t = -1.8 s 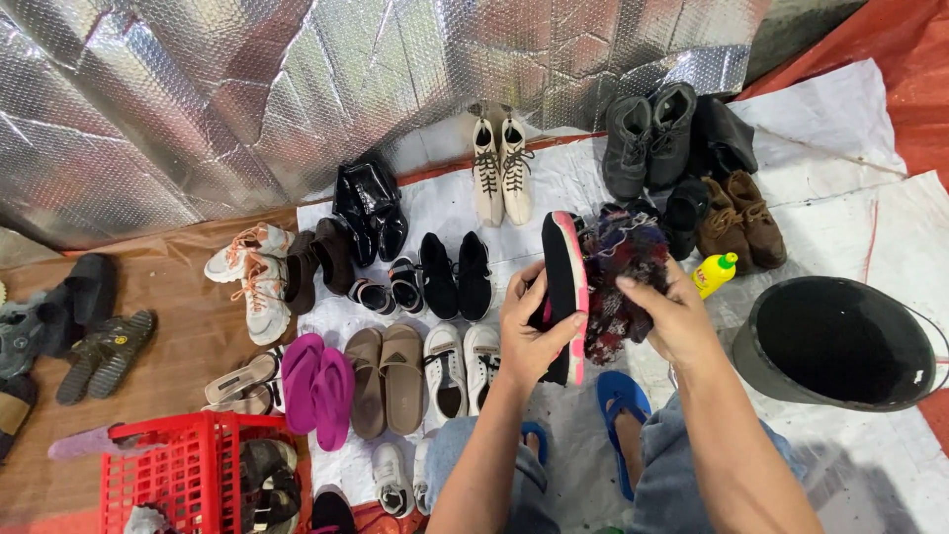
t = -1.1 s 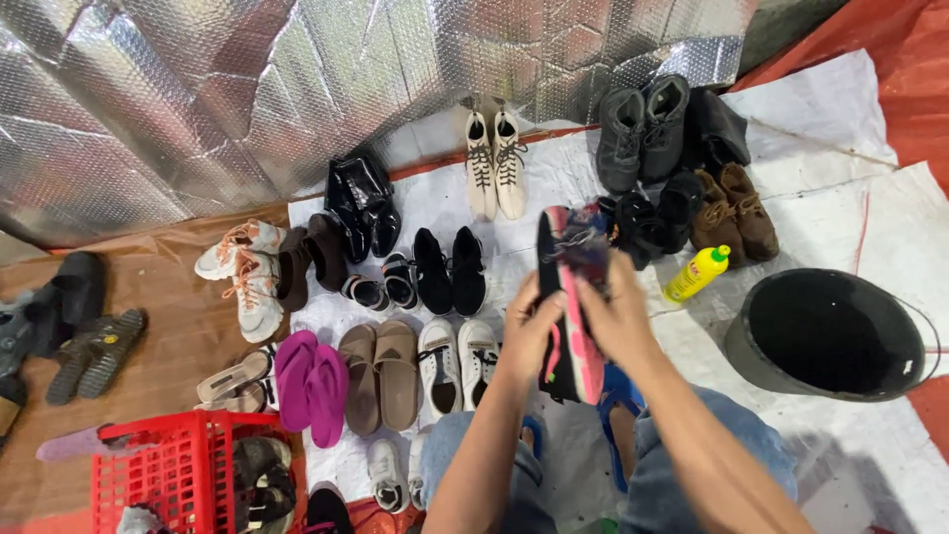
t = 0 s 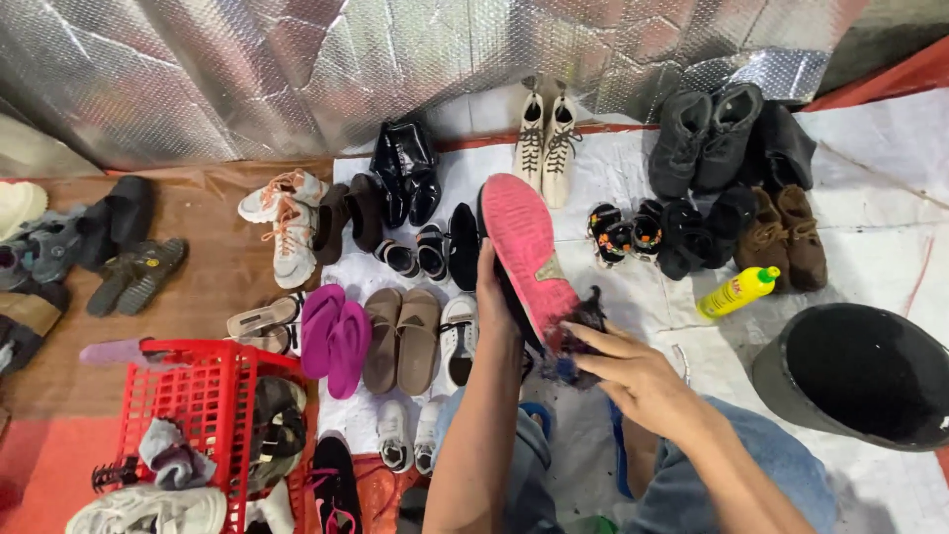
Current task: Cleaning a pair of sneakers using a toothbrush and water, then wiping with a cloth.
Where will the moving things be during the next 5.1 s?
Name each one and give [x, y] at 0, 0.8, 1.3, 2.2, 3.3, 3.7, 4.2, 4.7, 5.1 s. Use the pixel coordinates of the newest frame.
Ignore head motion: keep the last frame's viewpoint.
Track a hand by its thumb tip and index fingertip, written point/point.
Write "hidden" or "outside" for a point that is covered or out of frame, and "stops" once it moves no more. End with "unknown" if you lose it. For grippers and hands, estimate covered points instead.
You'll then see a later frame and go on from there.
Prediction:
black and pink sneaker: [526, 267] [565, 280] [545, 256] [542, 264] [526, 250] [539, 247] [529, 247] [513, 250] [526, 253]
dark patterned cloth: [575, 338] [622, 312] [612, 295] [560, 250] [651, 292] [578, 281] [578, 286] [613, 299] [614, 273]
left hand: [485, 245]/[513, 233] [507, 252]/[546, 244] [510, 251]/[546, 230] [507, 243]/[545, 234] [470, 235]/[514, 220] [512, 239]/[510, 226] [492, 245]/[501, 233] [457, 253]/[490, 242] [474, 240]/[513, 228]
right hand: [605, 385]/[575, 361] [588, 347]/[608, 286] [587, 330]/[612, 266] [566, 281]/[567, 244] [650, 323]/[656, 283] [595, 304]/[584, 281] [596, 321]/[580, 287] [634, 307]/[612, 307] [627, 285]/[612, 262]

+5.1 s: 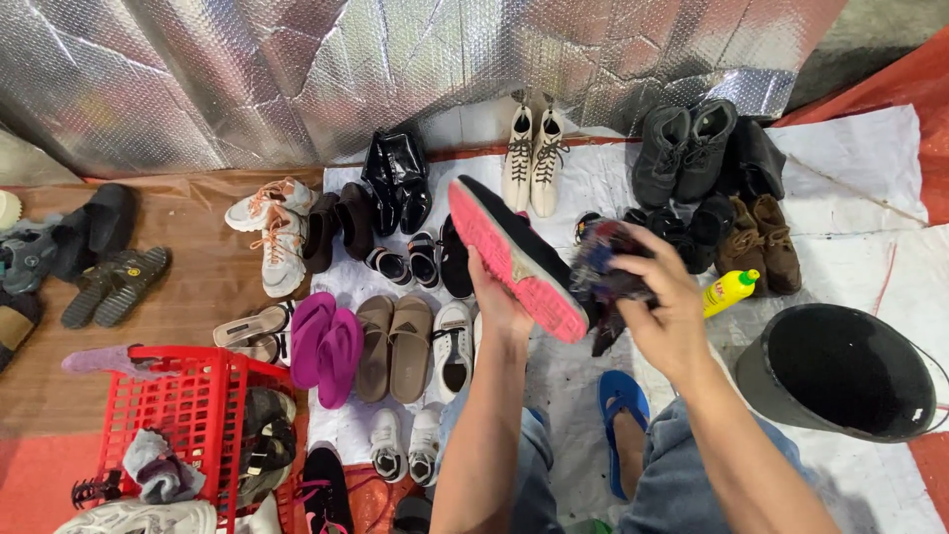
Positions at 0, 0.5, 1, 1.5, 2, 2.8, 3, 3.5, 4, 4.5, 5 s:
black and pink sneaker: [519, 258] [499, 259] [493, 257] [530, 271] [515, 254] [519, 260] [525, 260] [553, 259] [531, 249] [526, 253] [569, 264]
dark patterned cloth: [608, 274] [565, 304] [597, 332] [551, 243] [570, 324] [691, 343] [661, 342] [660, 324] [676, 344] [689, 374] [684, 360]
left hand: [468, 244]/[506, 233] [451, 246]/[488, 230] [440, 242]/[473, 228] [492, 240]/[531, 228] [471, 238]/[504, 225] [469, 248]/[495, 246] [484, 240]/[493, 245] [540, 237]/[521, 250] [523, 225]/[489, 246] [519, 234]/[488, 250] [564, 248]/[543, 262]
right hand: [621, 287]/[607, 264] [581, 323]/[565, 299] [613, 355]/[591, 332] [562, 267]/[554, 246] [583, 339]/[563, 320] [708, 330]/[712, 322] [688, 327]/[696, 324] [684, 308]/[693, 307] [703, 325]/[709, 330] [698, 362]/[714, 358] [594, 327]/[608, 279]

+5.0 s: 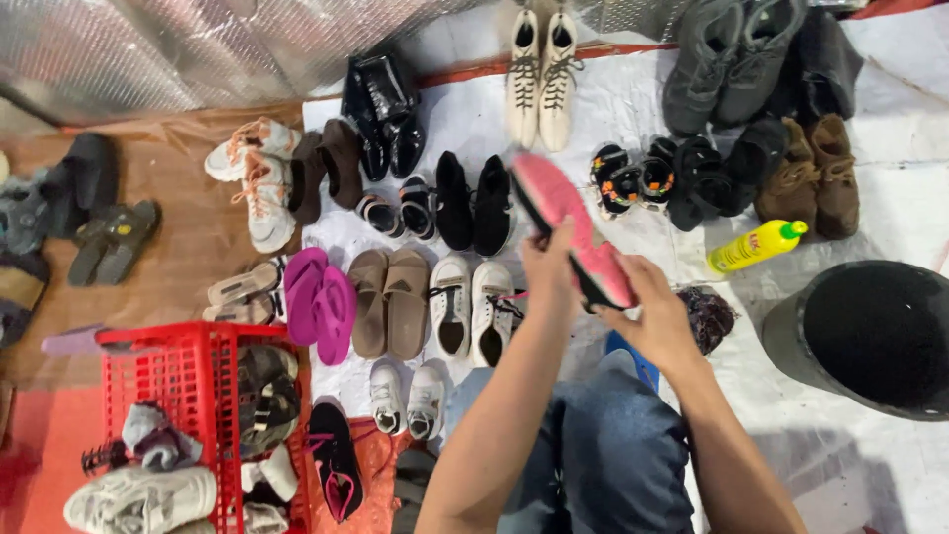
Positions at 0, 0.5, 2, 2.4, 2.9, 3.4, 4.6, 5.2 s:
black and pink sneaker: [572, 233] [667, 241] [569, 233] [555, 230] [538, 235] [544, 236] [557, 241] [545, 242]
white toothbrush: [704, 377] [704, 377] [704, 377] hidden hidden hidden [868, 355] [842, 364]
left hand: [566, 215]/[545, 225] [601, 228]/[570, 212] [552, 245]/[539, 243] [529, 249]/[537, 238] [514, 250]/[520, 233] [520, 251]/[525, 232] [526, 239]/[545, 227] [504, 228]/[529, 228]
right hand: [595, 308]/[616, 254] [721, 304]/[682, 304] [769, 332]/[774, 322] [740, 373]/[743, 368] [710, 375]/[712, 375] [703, 358]/[707, 353] [879, 379]/[872, 377] [834, 394]/[847, 391]

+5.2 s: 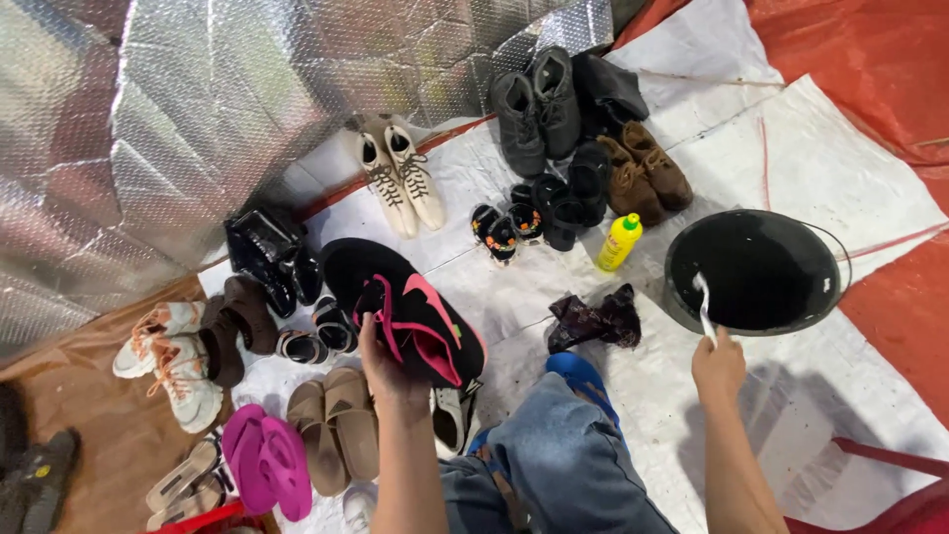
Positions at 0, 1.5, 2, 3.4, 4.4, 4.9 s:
black and pink sneaker: [403, 311] [430, 318] [439, 308] [418, 306] [424, 314] [433, 315]
white toothbrush: [704, 310] [700, 334] [668, 302] [455, 320] [413, 283] [422, 269]
left hand: [361, 314]/[385, 305] [365, 323]/[417, 291] [390, 313]/[431, 285] [353, 303]/[396, 280] [382, 305]/[385, 281] [377, 298]/[391, 283]
right hand: [707, 337]/[719, 330] [694, 358]/[687, 367] [670, 334]/[662, 327] [523, 346]/[503, 322] [475, 319]/[457, 293] [486, 301]/[464, 279]

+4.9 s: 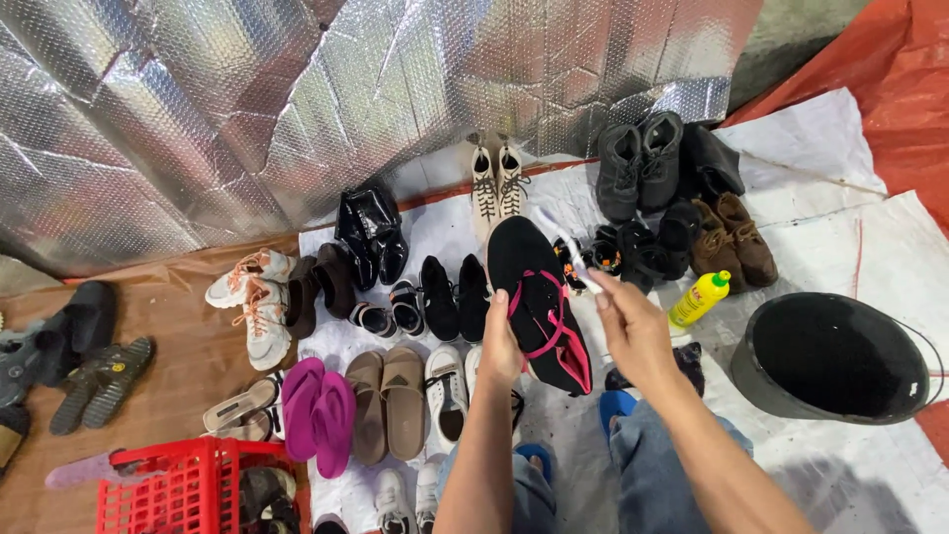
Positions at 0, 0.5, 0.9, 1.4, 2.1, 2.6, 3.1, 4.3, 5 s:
black and pink sneaker: [540, 304] [532, 304] [532, 312] [519, 306] [538, 296] [531, 298] [537, 310] [526, 310] [539, 310]
white toothbrush: [569, 251] [572, 258] [562, 249] [619, 290] [523, 262] [564, 282] [568, 300] [592, 322] [548, 313]
left hand: [503, 274]/[500, 270] [482, 287]/[522, 280] [476, 284]/[519, 278] [459, 282]/[503, 271] [485, 281]/[509, 262] [474, 282]/[505, 262] [488, 285]/[525, 276] [469, 281]/[513, 273] [486, 291]/[516, 275]
right hand: [603, 297]/[589, 273] [603, 307]/[590, 280] [606, 295]/[587, 270] [665, 339]/[646, 314] [574, 297]/[556, 278] [606, 321]/[593, 299] [625, 322]/[602, 307] [645, 348]/[621, 329] [614, 337]/[585, 327]

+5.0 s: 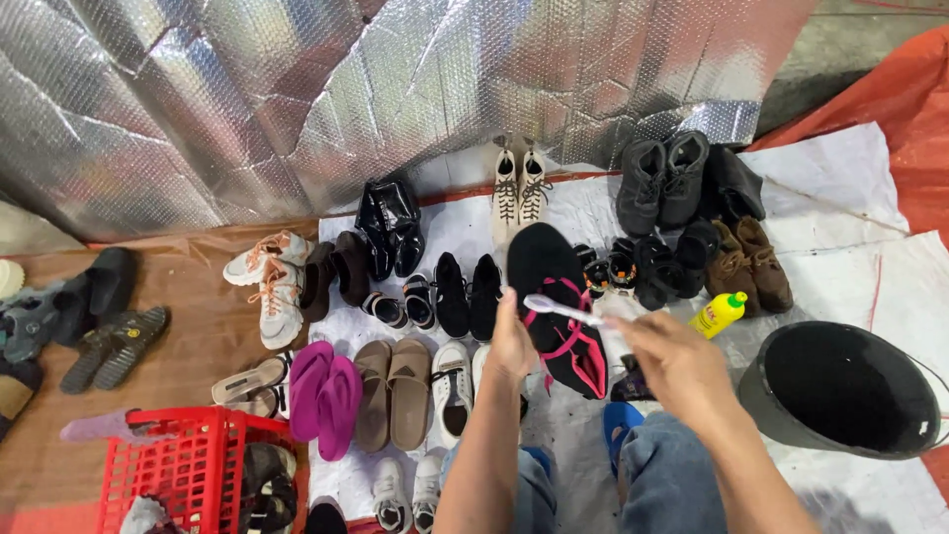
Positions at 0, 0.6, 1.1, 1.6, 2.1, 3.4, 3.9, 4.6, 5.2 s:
black and pink sneaker: [556, 310] [564, 311] [559, 314] [543, 311] [524, 311] [544, 330] [547, 333] [547, 298] [523, 285]
white toothbrush: [569, 311] [594, 280] [595, 296] [580, 330] [585, 336] [584, 287] [586, 279] [557, 301] [558, 329]
left hand: [506, 286]/[536, 274] [516, 293]/[547, 278] [505, 297]/[542, 280] [485, 298]/[527, 284] [464, 286]/[512, 260] [482, 281]/[523, 279] [497, 287]/[524, 277] [495, 281]/[528, 261] [488, 288]/[497, 262]
right hand: [633, 340]/[605, 327] [639, 325]/[622, 302] [645, 334]/[625, 312] [637, 359]/[608, 334] [637, 370]/[613, 343] [638, 304]/[614, 288] [645, 297]/[622, 275] [601, 336]/[580, 319] [604, 379]/[584, 347]

